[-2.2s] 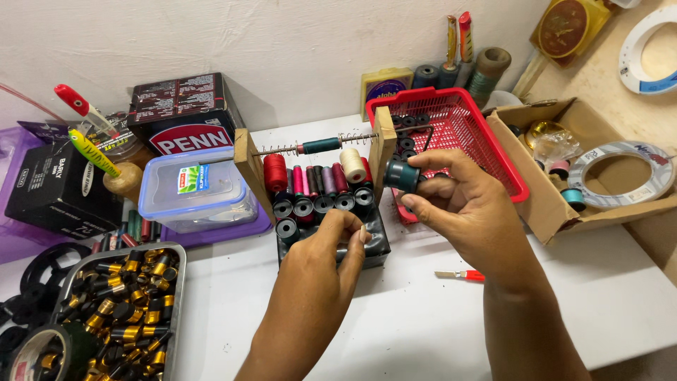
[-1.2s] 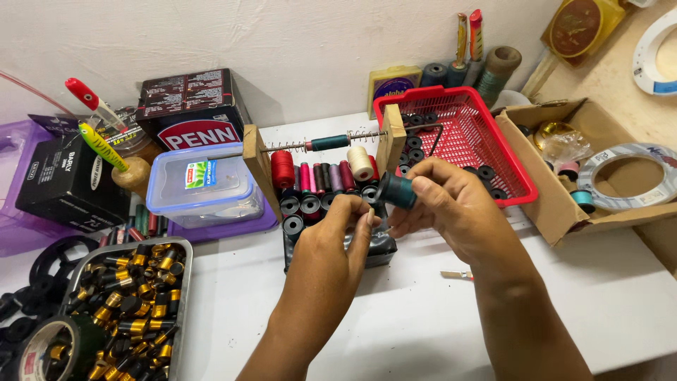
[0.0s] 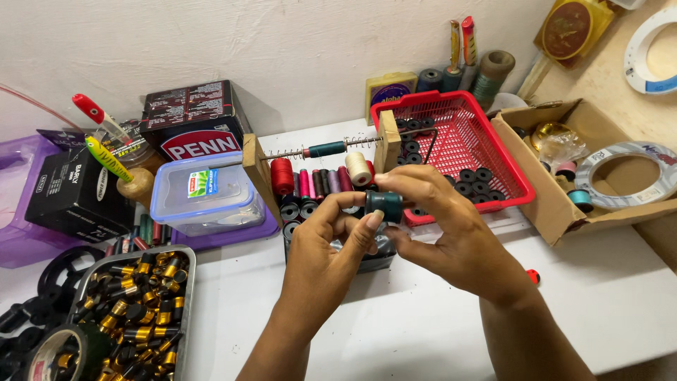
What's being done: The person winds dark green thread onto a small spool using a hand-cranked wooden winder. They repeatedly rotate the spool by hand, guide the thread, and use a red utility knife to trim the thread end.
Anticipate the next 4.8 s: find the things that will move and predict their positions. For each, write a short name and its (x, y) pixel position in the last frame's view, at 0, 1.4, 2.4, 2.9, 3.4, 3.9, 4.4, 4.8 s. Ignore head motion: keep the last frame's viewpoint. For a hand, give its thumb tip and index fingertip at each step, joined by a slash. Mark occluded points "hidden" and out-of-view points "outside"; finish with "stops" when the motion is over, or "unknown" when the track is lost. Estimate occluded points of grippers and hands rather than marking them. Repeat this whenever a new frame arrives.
small black spool of dark green thread: (384, 205) (413, 177) (393, 213) (383, 253) (385, 206) (397, 190) stops
left hand: (379, 218)/(373, 205) (375, 227)/(375, 237) (366, 219)/(368, 204) (338, 203)/(338, 192) (342, 230)/(342, 233) (353, 237)/(353, 239) (364, 233)/(364, 236) (370, 229)/(368, 232)
right hand: (388, 232)/(380, 183) (426, 167)/(424, 180) (407, 201)/(402, 214) (392, 254)/(394, 248) (388, 228)/(390, 200) (397, 215)/(403, 183) (404, 202)/(410, 182) (414, 192)/(416, 186)

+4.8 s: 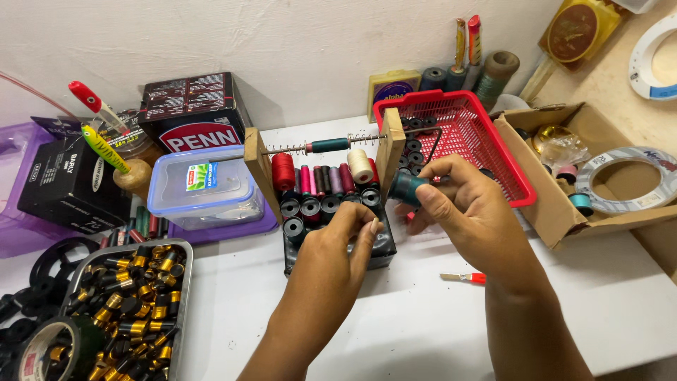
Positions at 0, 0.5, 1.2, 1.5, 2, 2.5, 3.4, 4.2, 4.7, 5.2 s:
small black spool of dark green thread: (407, 187) (399, 203) (388, 248) (377, 226) (389, 200) (398, 191) (397, 198) (397, 215) (389, 215) (396, 206)
left hand: (374, 228)/(371, 231) (375, 225)/(374, 224) (353, 215)/(356, 212) (338, 213)/(338, 213) (353, 227)/(353, 225) (362, 231)/(359, 231) (369, 228)/(368, 230) (394, 234)/(391, 200) (390, 229)/(387, 211) (389, 233)/(382, 191)
right hand: (420, 191)/(421, 185) (417, 201)/(412, 199) (402, 252)/(398, 239) (380, 247)/(388, 226) (392, 223)/(399, 193) (399, 214)/(410, 189) (411, 200)/(413, 195) (414, 193)/(399, 211) (388, 236)/(377, 202) (397, 225)/(390, 194)

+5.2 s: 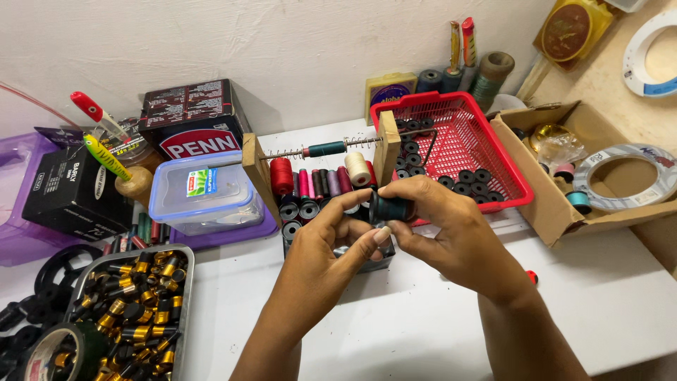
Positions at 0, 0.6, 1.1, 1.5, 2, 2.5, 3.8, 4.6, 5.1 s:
small black spool of dark green thread: (390, 207) (401, 182) (408, 185) (404, 184) stops
left hand: (383, 234)/(377, 192) (378, 224)/(384, 191) (390, 234)/(397, 190) (390, 236)/(393, 189) (387, 233)/(390, 185) stops
right hand: (392, 226)/(384, 195) (406, 193)/(397, 170) (400, 195)/(397, 174) (412, 191)/(394, 170) (398, 203)/(397, 171) (412, 191)/(397, 160) (399, 198)/(398, 170) (397, 202)/(394, 171) (409, 185)/(394, 167)

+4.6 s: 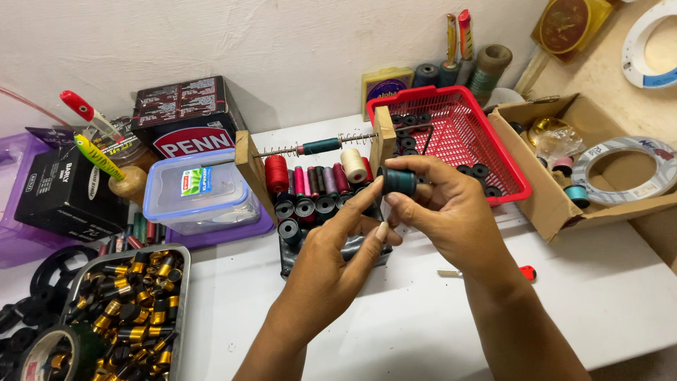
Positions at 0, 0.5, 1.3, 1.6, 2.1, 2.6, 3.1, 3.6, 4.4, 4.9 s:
right hand: (392, 199)/(389, 168) (403, 182)/(388, 163) (401, 191)/(399, 164) (398, 196)/(394, 161) (401, 191)/(396, 152) (397, 195)/(395, 161) (399, 192)/(391, 163) (409, 181)/(396, 160) (408, 177)/(395, 160) (397, 193)/(396, 162)

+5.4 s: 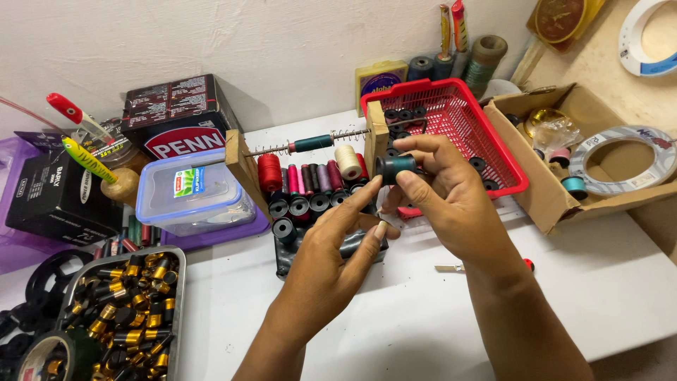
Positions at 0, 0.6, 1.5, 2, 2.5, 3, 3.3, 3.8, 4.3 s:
right hand: (404, 175)/(397, 149) (398, 184)/(394, 159) (401, 183)/(400, 157) (402, 186)/(401, 157) (403, 183)/(398, 156) (414, 169)/(400, 155) (400, 183)/(406, 156) (416, 167)/(405, 141) (402, 182)/(405, 154)

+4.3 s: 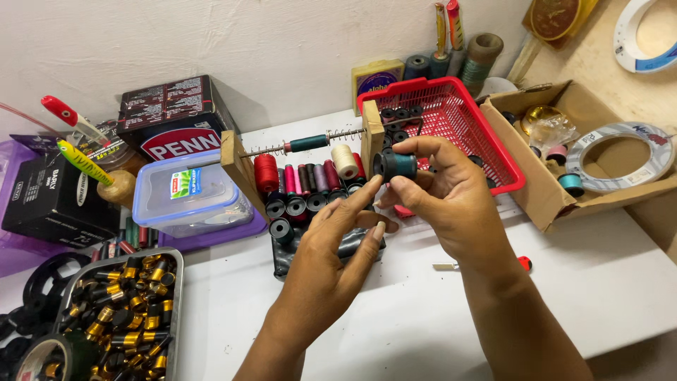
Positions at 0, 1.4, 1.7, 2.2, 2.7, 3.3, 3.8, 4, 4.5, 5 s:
small black spool of dark green thread: (396, 165) (391, 167) (390, 169) (393, 162) (393, 170) (380, 218) (370, 221) (377, 201) (387, 185) (395, 185)
left hand: (382, 231)/(379, 176) (379, 228)/(374, 175) (379, 227)/(374, 174) (376, 226)/(371, 174) (367, 221)/(369, 184) (353, 214)/(354, 177) (315, 230)/(320, 217) (328, 244)/(331, 233) (335, 242)/(335, 242) (338, 234)/(338, 236)
right hand: (397, 181)/(399, 153) (407, 168)/(393, 153) (409, 166)/(395, 154) (407, 175)/(401, 147) (408, 177)/(399, 157) (401, 223)/(386, 203) (377, 240)/(373, 220) (386, 221)/(384, 198) (393, 211)/(399, 183) (405, 208)/(415, 184)

